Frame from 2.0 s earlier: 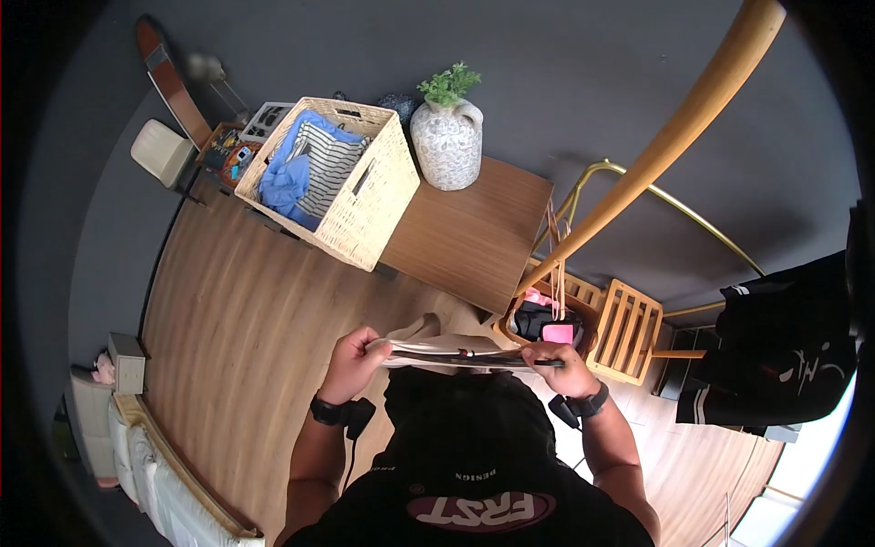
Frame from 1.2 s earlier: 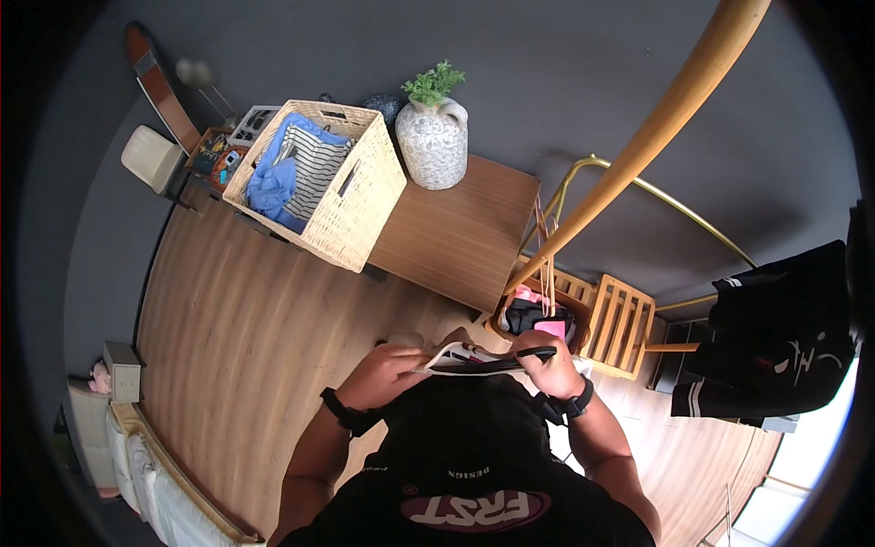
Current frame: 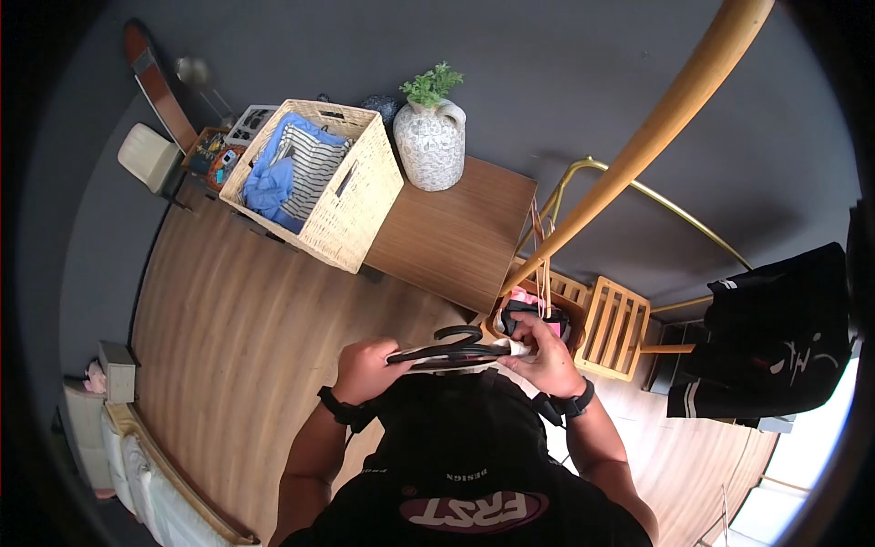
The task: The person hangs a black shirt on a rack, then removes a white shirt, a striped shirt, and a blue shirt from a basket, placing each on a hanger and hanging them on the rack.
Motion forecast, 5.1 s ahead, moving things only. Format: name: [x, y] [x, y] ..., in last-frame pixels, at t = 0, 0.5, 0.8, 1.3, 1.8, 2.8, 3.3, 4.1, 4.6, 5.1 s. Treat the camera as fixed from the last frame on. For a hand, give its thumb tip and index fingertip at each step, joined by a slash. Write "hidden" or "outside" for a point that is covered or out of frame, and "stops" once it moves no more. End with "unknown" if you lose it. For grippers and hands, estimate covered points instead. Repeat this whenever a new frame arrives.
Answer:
cream white t-shirt: [451, 364] [467, 355] [465, 350] [465, 347] [486, 359] [791, 352] [802, 309] [768, 300] stops
black plastic hanger: [457, 351] [443, 337] [452, 330] [463, 325] [517, 348] hidden hidden hidden hidden hidden
left hand: [411, 358]/[393, 359] [417, 350]/[395, 348] [405, 343]/[382, 341] [404, 332]/[383, 327] [442, 339]/[434, 302] [418, 344]/[416, 337] [416, 353]/[412, 348] [430, 352]/[427, 345] [391, 338]/[390, 336] [259, 222]/[255, 219]
right hand: [502, 357]/[511, 330] [515, 352]/[518, 343] [526, 350]/[532, 336] [532, 354]/[542, 333] [577, 399]/[591, 396] unknown

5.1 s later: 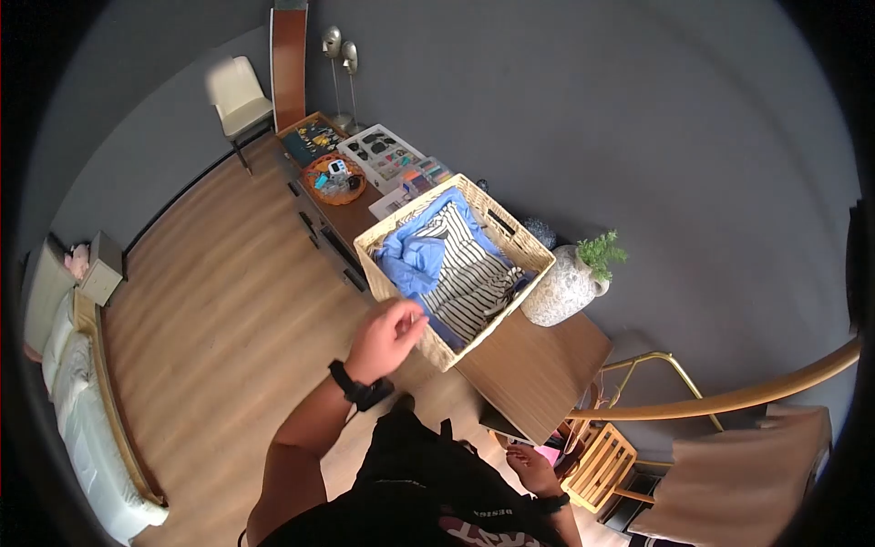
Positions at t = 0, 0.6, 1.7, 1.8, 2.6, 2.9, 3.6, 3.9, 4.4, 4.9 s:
black and white striped shirt: [468, 273] [469, 256] [488, 224] [512, 223] [466, 354] [472, 367] [468, 376] [459, 374] [452, 423] [447, 425]
left hand: [423, 323]/[417, 316] [499, 308]/[494, 291] [485, 179]/[498, 176] [481, 205]/[499, 201] [434, 439]/[445, 440] [440, 373]/[453, 347] [434, 441]/[451, 443] [431, 445]/[437, 451] [426, 432]/[442, 433] [438, 425]/[439, 418]
right hand: [509, 458]/[509, 451] [489, 465]/[494, 459] [486, 453]/[488, 448] [485, 444]/[488, 438] [473, 412]/[464, 400] [475, 431]/[466, 416] [476, 441]/[501, 413] [463, 441]/[460, 412] [453, 456]/[458, 455] [461, 444]/[461, 446]

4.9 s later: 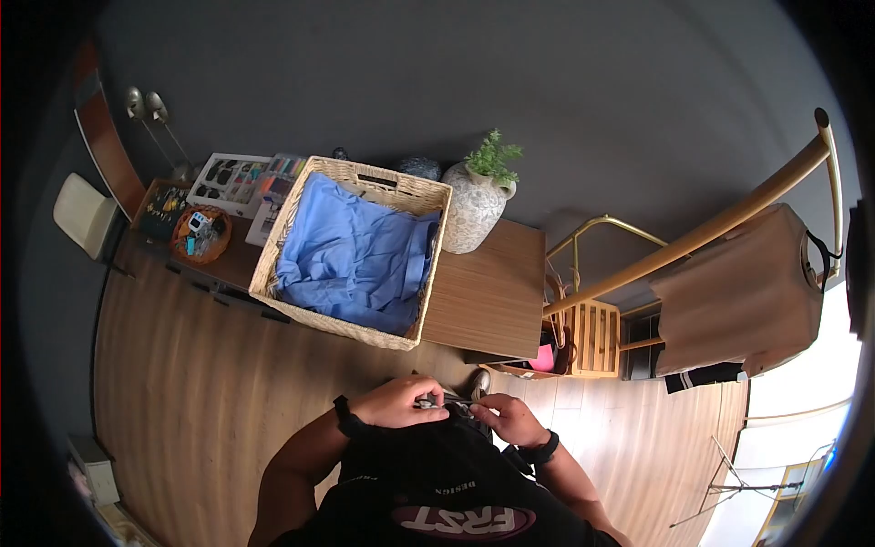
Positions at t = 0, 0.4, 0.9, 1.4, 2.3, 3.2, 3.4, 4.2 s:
black and white striped shirt: [448, 402] [441, 388] [436, 395] [456, 390] [497, 370] [494, 388] [496, 385] [518, 360]
wooden hanger with metal hook: hidden [558, 317] [558, 317] [558, 317] [558, 317] [554, 282] [548, 279] [610, 354]
left hand: [442, 412]/[438, 404] [427, 392]/[430, 373] [414, 395]/[419, 385] [427, 384]/[428, 379] [449, 361]/[450, 354] [467, 401]/[468, 390] [471, 403]/[473, 391] [498, 363]/[499, 356]
right hand: [474, 412]/[474, 412] [464, 405]/[466, 409] [465, 391]/[466, 384] [478, 382]/[475, 375] [531, 370]/[520, 362] [558, 299]/[553, 296] [553, 301]/[549, 299] [625, 364]/[624, 366]

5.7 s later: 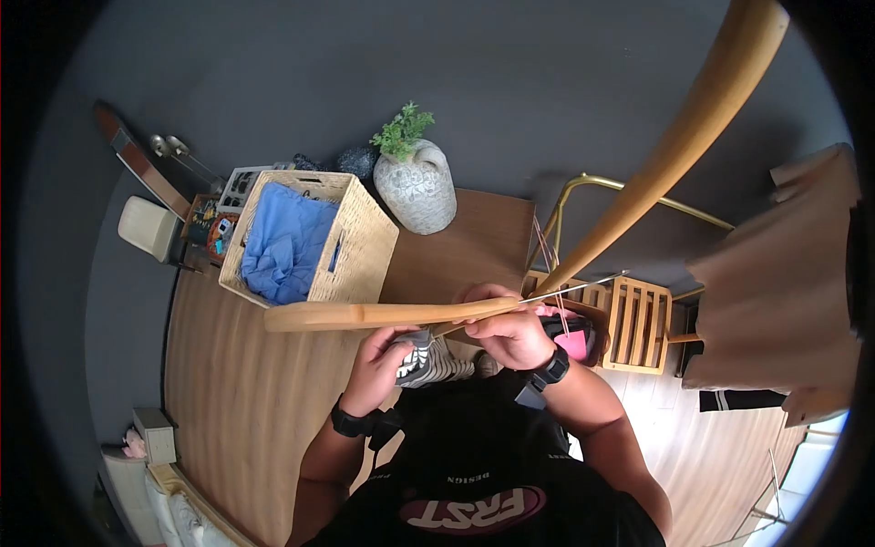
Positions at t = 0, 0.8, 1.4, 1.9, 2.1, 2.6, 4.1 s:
wooden hanger with metal hook: [444, 313] [452, 353] [451, 349] [459, 346] [462, 348] [470, 355] [496, 359]
left hand: [409, 345]/[418, 332] [399, 343]/[412, 325] [380, 337]/[396, 321] [368, 339]/[365, 317] [372, 341]/[371, 329] [363, 347]/[366, 337] [437, 376]/[426, 357]
right hand: [475, 333]/[466, 315] [466, 359]/[450, 350] [475, 329]/[453, 332] [497, 330]/[482, 334] [504, 333]/[492, 339] [518, 340]/[509, 347] [507, 330]/[499, 336]

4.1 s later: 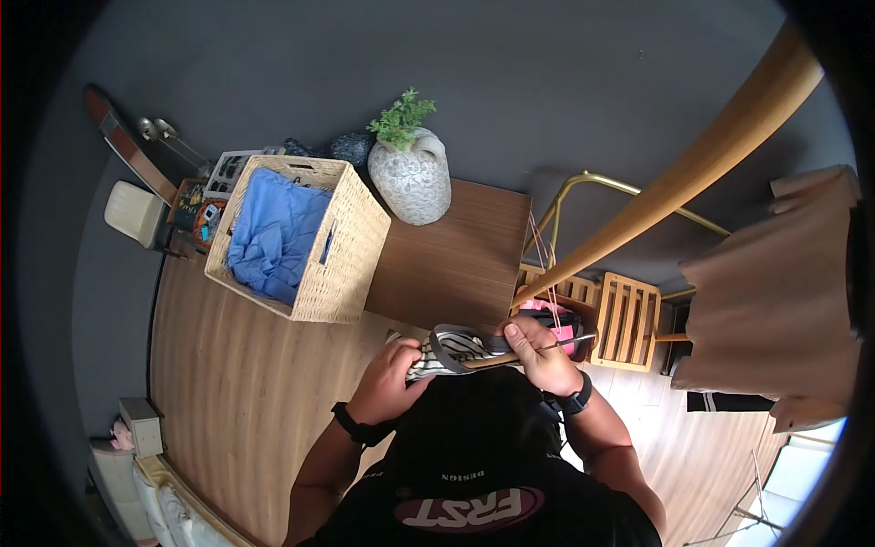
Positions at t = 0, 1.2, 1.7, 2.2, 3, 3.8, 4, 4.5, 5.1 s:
black and white striped shirt: [437, 356] [426, 337] [446, 359] [442, 355] [424, 359] [416, 351] [418, 349] [431, 350] [413, 360]
wooden hanger with metal hook: [495, 360] [466, 309] [447, 328] [422, 320] [441, 305] [427, 301] [429, 301] [434, 302] [437, 330]
left hand: [433, 375]/[422, 356] [360, 353]/[346, 334] [407, 369]/[384, 366] [381, 365]/[373, 361] [357, 360]/[351, 363] [381, 344]/[361, 324] [384, 339]/[363, 331] [388, 336]/[370, 325] [399, 329]/[389, 312]
right hand: [507, 331]/[498, 336] [520, 335]/[526, 313] [510, 351]/[512, 326] [524, 344]/[534, 304] [511, 338]/[518, 317] [513, 333]/[518, 316] [515, 339]/[521, 319] [536, 350]/[539, 330] [525, 377]/[545, 353]

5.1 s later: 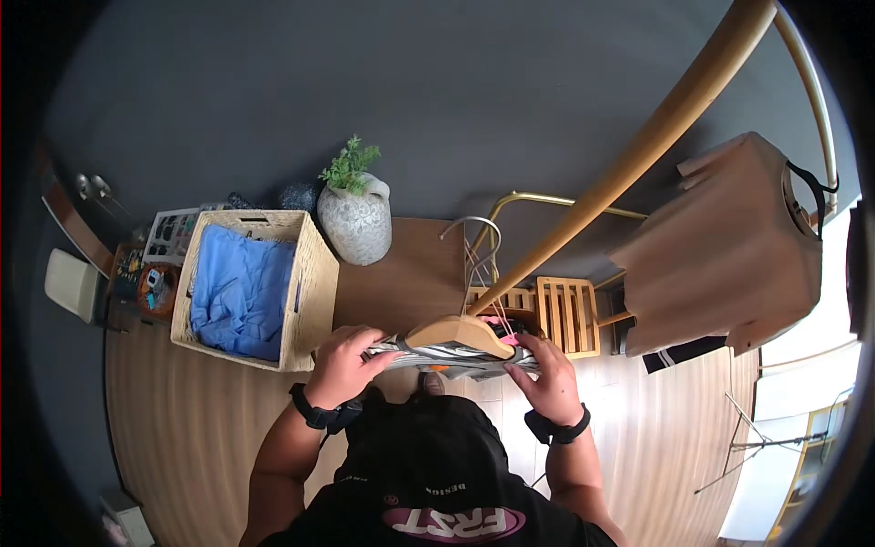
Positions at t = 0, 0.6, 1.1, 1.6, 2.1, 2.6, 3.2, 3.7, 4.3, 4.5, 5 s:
black and white striped shirt: [448, 360] [467, 373] [646, 382] [761, 264] [728, 249] [692, 253] stops
wooden hanger with metal hook: [461, 331] [487, 340] [741, 368] [831, 215] [802, 197] [780, 199] stops
blue shirt: [242, 293] [242, 293] [242, 293] [242, 293] [242, 293] [242, 293] [242, 293] [242, 293] [241, 281] [244, 275] [232, 276]
left hand: [396, 354]/[382, 341] [407, 352]/[392, 338] [413, 392]/[413, 380] [404, 393]/[402, 381] [379, 393]/[377, 383] [352, 396]/[354, 386] [249, 379]/[250, 369] [233, 336]/[230, 328] [295, 300]/[282, 281] [295, 297]/[282, 282] [200, 250]/[201, 252]
right hand: [512, 367]/[523, 343] [534, 394]/[547, 380] [701, 437]/[706, 435] [811, 292]/[810, 304] [787, 281]/[800, 281] [453, 399]/[452, 384] [402, 411]/[401, 399] [414, 432]/[416, 421] [422, 432]/[426, 422] [421, 433]/[425, 422] [417, 431]/[420, 419]

